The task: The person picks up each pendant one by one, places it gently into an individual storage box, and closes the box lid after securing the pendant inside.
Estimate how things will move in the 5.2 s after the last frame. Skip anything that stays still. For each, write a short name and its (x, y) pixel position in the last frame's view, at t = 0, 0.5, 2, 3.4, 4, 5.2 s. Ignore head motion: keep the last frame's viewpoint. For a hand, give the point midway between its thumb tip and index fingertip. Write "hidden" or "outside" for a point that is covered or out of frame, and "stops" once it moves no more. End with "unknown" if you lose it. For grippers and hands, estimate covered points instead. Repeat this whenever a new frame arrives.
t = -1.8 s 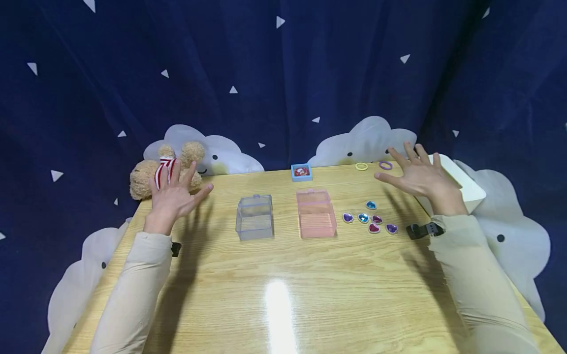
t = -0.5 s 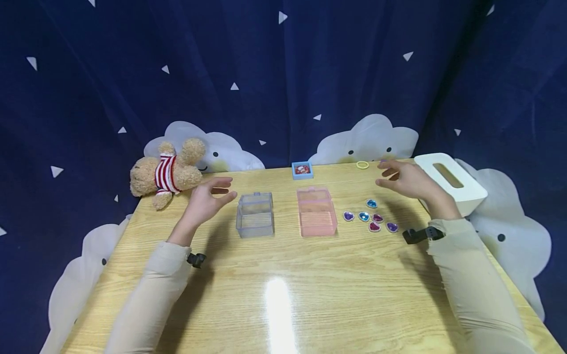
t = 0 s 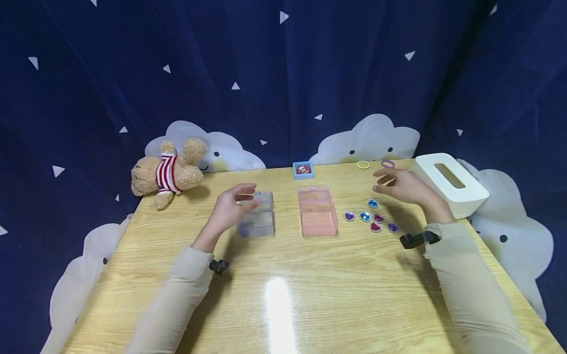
blue heart pendant: (373, 204) (373, 204) (371, 203) (357, 197) (336, 202) (319, 217)
left hand: (261, 193) (288, 205) (308, 215) stops
right hand: (376, 181) (374, 190) (372, 203) (360, 200) (338, 204) (321, 219)

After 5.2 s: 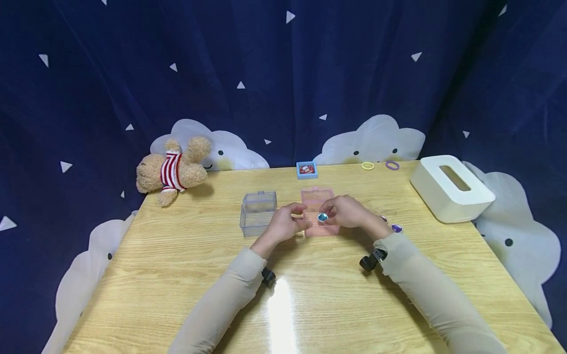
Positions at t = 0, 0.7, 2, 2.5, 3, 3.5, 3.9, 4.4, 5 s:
purple heart pendant: (352, 217) (352, 217) (352, 217) (351, 216) (352, 216) (351, 215) (351, 213) (347, 203) (331, 205)
right hand: (324, 219) (325, 221) (345, 203) (351, 214) (352, 217) (351, 217) (350, 213) (348, 204) (334, 207)

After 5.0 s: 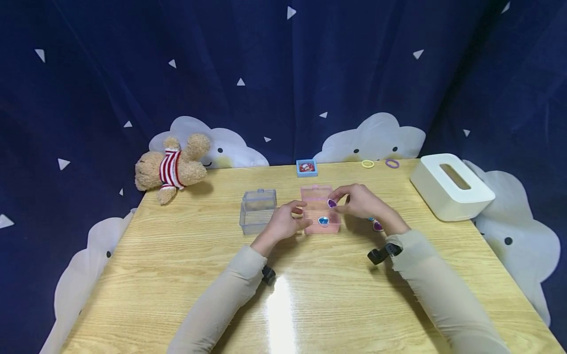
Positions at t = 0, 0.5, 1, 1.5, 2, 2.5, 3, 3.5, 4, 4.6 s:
purple heart pendant: (331, 204) (323, 212) (321, 216) (310, 218) stops
right hand: (334, 205) (325, 215) (324, 217) (324, 218) (329, 211) (346, 201) (363, 205) (370, 213) stops

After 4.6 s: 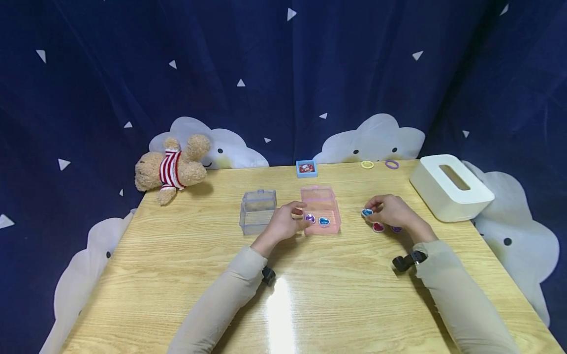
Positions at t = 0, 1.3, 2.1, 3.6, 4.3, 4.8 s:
blue heart pendant: (367, 212) (330, 206) (322, 214) (317, 215) stops
left hand: (311, 214) (311, 213) (311, 213) (306, 210) (277, 206) (258, 205)
right hand: (368, 214) (332, 207) (324, 217) (337, 203) (353, 199) (368, 199)

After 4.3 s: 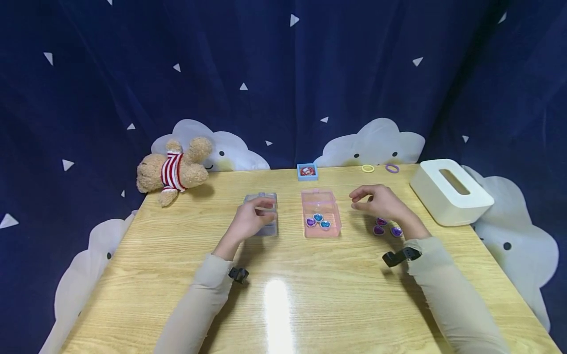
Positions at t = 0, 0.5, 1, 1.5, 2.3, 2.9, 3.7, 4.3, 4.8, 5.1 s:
magenta heart pendant: (382, 222) (382, 222) (382, 222) (381, 221) (381, 221) (381, 221) (379, 220) (374, 213) (356, 206) (344, 204)
left hand: (278, 208) (259, 207) (247, 211) (248, 216) (249, 216) unknown
right hand: (354, 201) (368, 202) (378, 211) (382, 220) (382, 221) (382, 222) (380, 221) (375, 214) (358, 208) (346, 206)

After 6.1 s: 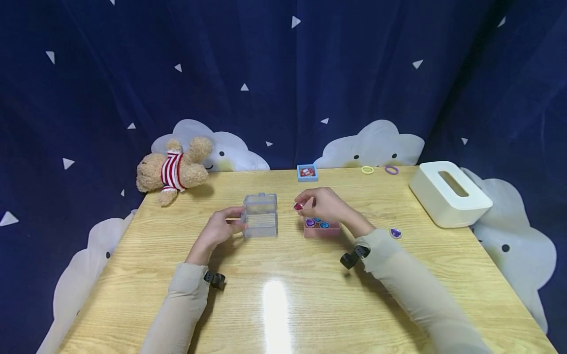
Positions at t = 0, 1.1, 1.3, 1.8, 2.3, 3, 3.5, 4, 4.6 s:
magenta heart pendant: (298, 207) (268, 215) (265, 218) (262, 221) stops
right hand: (300, 208) (268, 217) (267, 220) (264, 222) (265, 223) (268, 214) (286, 203) (315, 203) (346, 208)

